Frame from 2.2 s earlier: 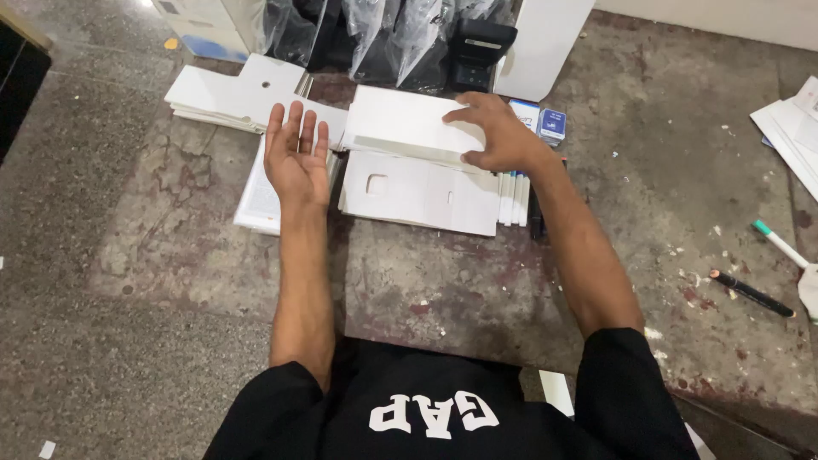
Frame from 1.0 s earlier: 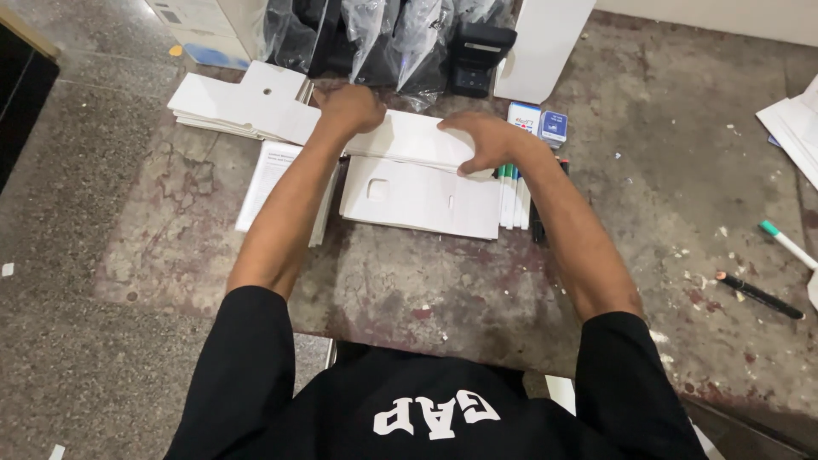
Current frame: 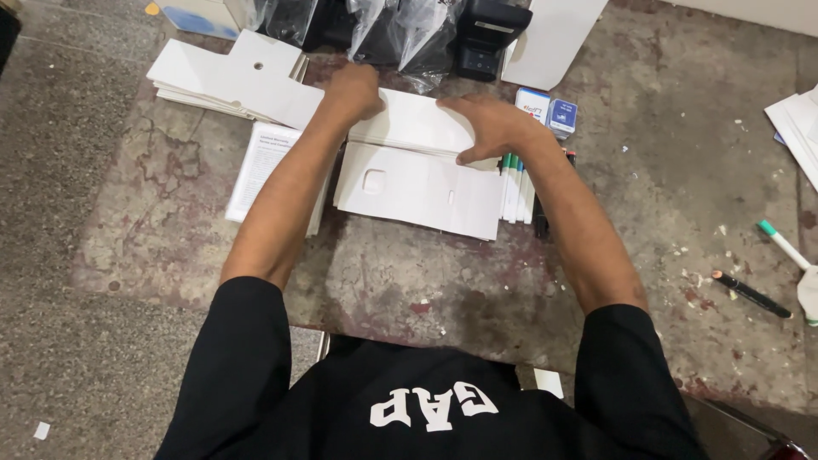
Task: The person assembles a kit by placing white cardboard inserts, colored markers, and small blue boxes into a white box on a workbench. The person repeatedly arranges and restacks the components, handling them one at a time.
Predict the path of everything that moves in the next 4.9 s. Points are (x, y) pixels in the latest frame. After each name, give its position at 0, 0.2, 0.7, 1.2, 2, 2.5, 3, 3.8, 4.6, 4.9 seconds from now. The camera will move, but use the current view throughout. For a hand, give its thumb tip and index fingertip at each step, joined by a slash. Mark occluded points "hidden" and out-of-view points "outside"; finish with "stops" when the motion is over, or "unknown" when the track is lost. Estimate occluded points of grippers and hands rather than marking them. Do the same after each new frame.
stack of plain white rectangular cardboard inserts: (419, 123) (418, 125) (421, 126) (421, 129) (421, 134) (422, 136) (431, 146) stops
stack of T-shaped white cardboard inserts: (243, 83) (243, 83) (240, 85) (246, 89) (249, 92) (248, 99) (240, 98) (278, 111) stops
black marker with orange ends: (753, 294) (753, 294) (753, 294) (753, 294) (753, 294) (753, 294) (753, 294) (753, 294) (720, 281) (644, 224)
left hand: (376, 104)/(368, 90) (375, 102)/(367, 87) (327, 135)/(340, 93) (338, 147)/(330, 120) (338, 149)/(332, 119) (339, 150)/(334, 118) (335, 144)/(354, 89) (484, 156)/(505, 110) (606, 272)/(617, 247) (635, 249)/(632, 235)
right hand: (464, 163)/(443, 100) (463, 164)/(441, 102) (440, 159)/(432, 104) (439, 162)/(434, 109) (445, 168)/(433, 112) (450, 171)/(432, 113) (431, 180)/(426, 137) (484, 223)/(492, 184) (707, 288)/(712, 272) (648, 235)/(662, 214)

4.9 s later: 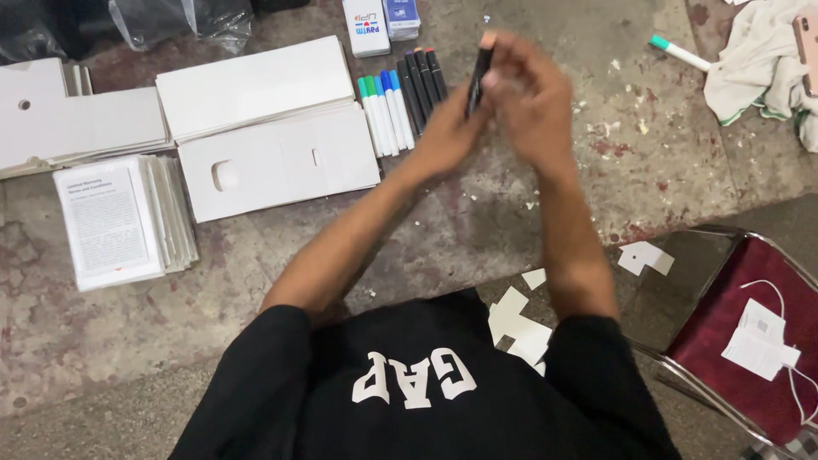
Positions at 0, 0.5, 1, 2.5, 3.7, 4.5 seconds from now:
black marker with orange ends: (479, 74) outside outside (290, 20) (376, 16) (419, 77)
white marker with green cap: (681, 54) (680, 24) outside (369, 77) hidden (368, 74)
left hand: (491, 102)/(488, 85) outside outside outside (382, 39)/(382, 30) (421, 149)/(414, 78)
right hand: (493, 82)/(498, 51) (686, 50)/(691, 27) outside (379, 82)/(388, 75) (394, 63)/(398, 40) (429, 101)/(439, 81)

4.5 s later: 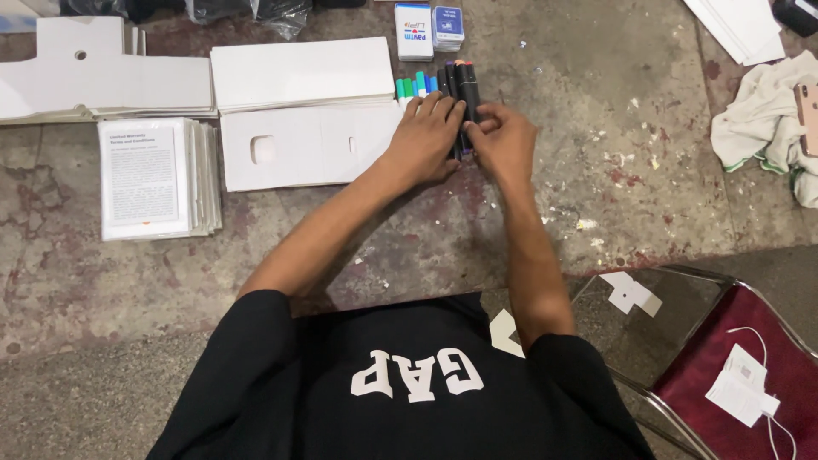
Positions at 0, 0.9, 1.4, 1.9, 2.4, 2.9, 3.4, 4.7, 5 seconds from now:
black marker with orange ends: (472, 100) (479, 97) (506, 102) stops
bunch of white cardboard strips: (731, 28) (731, 28) (731, 28) (731, 28) (719, 14) (763, 9) (602, 2) (587, 37) (576, 64)
single white cardboard strip: hidden hidden hidden hidden outside outside outside (620, 117) (612, 165)
QR code card: hidden hidden hidden hidden outside outside outside (623, 18) (595, 55)
small blue SIM card: hidden hidden hidden hidden hidden hidden (547, 53) (514, 72) (509, 81)
small blue SIM card: hidden hidden hidden hidden outside outside outside outside (626, 51)
folded printed paper leaflet: hidden hidden hidden hidden hidden hidden outside (542, 10) (537, 31)
left hand: (453, 167)/(460, 102) (467, 165)/(464, 101) (483, 156)/(485, 92) (504, 136)/(514, 73) (518, 99)/(525, 38) (538, 102)/(537, 53) (569, 24)/(566, 30) (539, 42)/(535, 47) (536, 45)/(530, 49)
right hand: (469, 125)/(481, 109) (469, 120)/(479, 109) (509, 99)/(516, 97) (628, 41)/(645, 35) (691, 23)/outside outside (565, 56)/(564, 34) (602, 61)/(627, 47) (580, 86)/(616, 42)

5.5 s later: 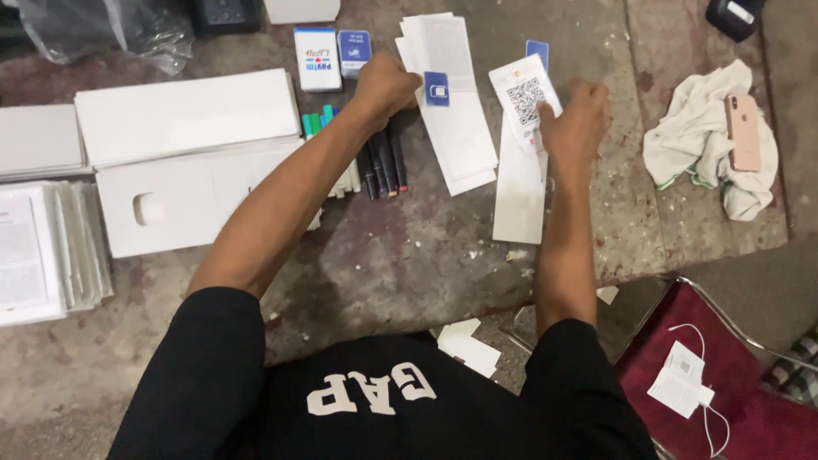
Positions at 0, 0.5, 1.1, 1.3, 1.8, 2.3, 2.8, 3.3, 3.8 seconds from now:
QR code card: (527, 100) (519, 121) stops
small blue SIM card: (437, 89) (428, 92) (379, 112) (355, 128) (350, 132) (381, 61) (371, 51) (371, 49) (359, 42)
left hand: (414, 82)/(410, 89) (397, 121)/(395, 120) (340, 131)/(325, 108) (333, 136)/(335, 130) (334, 133)/(336, 128) (339, 122)/(335, 109) (331, 125)/(324, 113) stops
right hand: (541, 106)/(568, 85) (425, 103)/(432, 66) (390, 101)/(390, 93) (353, 134)/(349, 109) (347, 172)/(338, 120) (383, 94)/(375, 45) (380, 81)/(365, 21) (377, 82)/(362, 19) (467, 63)/(484, 36)

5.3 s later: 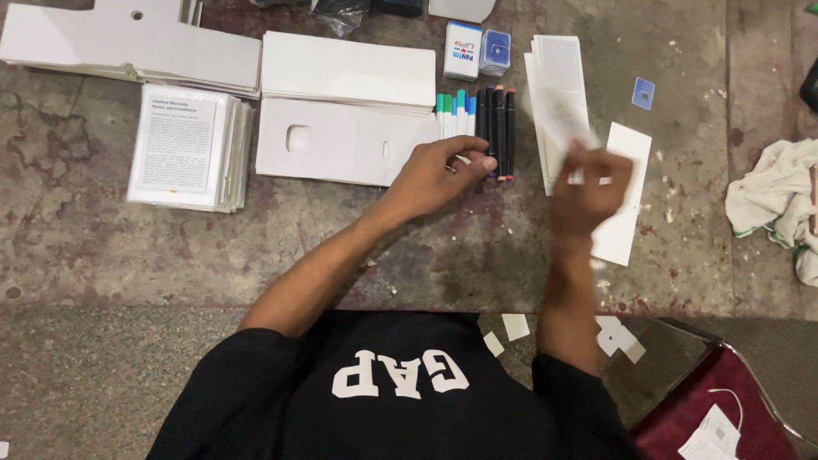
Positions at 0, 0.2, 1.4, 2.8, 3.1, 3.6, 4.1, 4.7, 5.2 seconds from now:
bunch of white cardboard strips: (556, 112) (556, 112) (556, 112) (556, 112) (556, 112) (556, 112) (556, 112) (556, 112) (579, 128)
QR code card: (569, 130) (465, 126) (272, 132) (206, 153) hidden hidden hidden hidden hidden
folded printed paper leaflet: (560, 64) (560, 64) (560, 64) (560, 64) (560, 64) (560, 64) (560, 64) (560, 64) (581, 107)
stack of warranty leaflets: (180, 147) (180, 147) (179, 140) (180, 141) (189, 142) (192, 137) (213, 133) (207, 141) (207, 141)
left hand: (485, 164)/(479, 149) (451, 151)/(457, 141) (202, 159)/(134, 117) (201, 153)/(140, 115) (216, 165)/(147, 117) (234, 168)/(151, 117) (252, 152)/(149, 83) (368, 122)/(344, 81) (406, 144)/(396, 114)
right hand: (577, 148)/(579, 149) (466, 170)/(466, 156) (305, 139)/(299, 128) (225, 209)/(235, 141) (214, 218)/(238, 139) (223, 218)/(238, 142) (354, 163)/(362, 135) (548, 165)/(593, 153) (596, 155)/(608, 156)

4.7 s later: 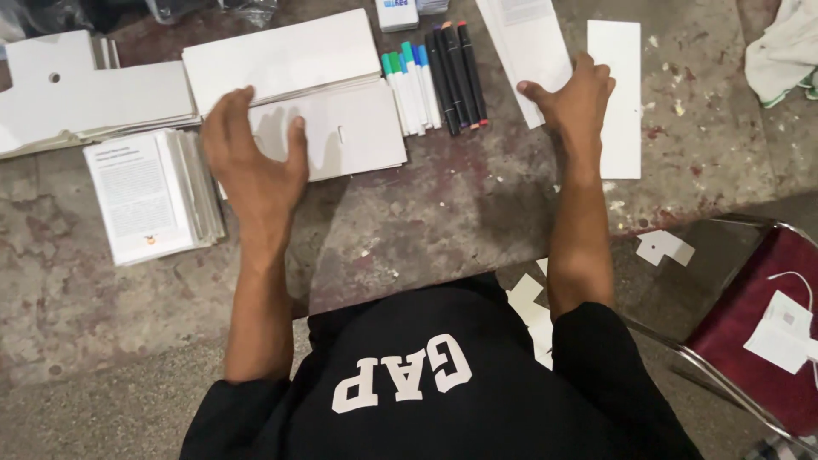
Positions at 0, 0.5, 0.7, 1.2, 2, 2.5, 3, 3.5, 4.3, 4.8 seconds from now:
bunch of white cardboard strips: (532, 49) (537, 51) (547, 49) (549, 31) stops
folded printed paper leaflet: (521, 10) (549, 6) (550, 6) (550, 2) outside outside (410, 30) (379, 49) (348, 65) (340, 86)
left hand: (296, 123)/(249, 90) (346, 132)/(322, 103) (343, 128)/(321, 104) (339, 126)/(317, 104) (348, 90)/(329, 65) (394, 173)/(389, 87) (390, 103)/(382, 77) (313, 70)/(338, 76) (304, 81)/(331, 90) (299, 96)/(320, 85)
right hand: (526, 90)/(577, 59) (583, 59)/(598, 55) (617, 51)/(631, 49) (554, 4)/outside outside (473, 1)/outside (435, 30)/(432, 14) (446, 48)/(455, 28) (390, 85)/(393, 39) (380, 79)/(374, 59)

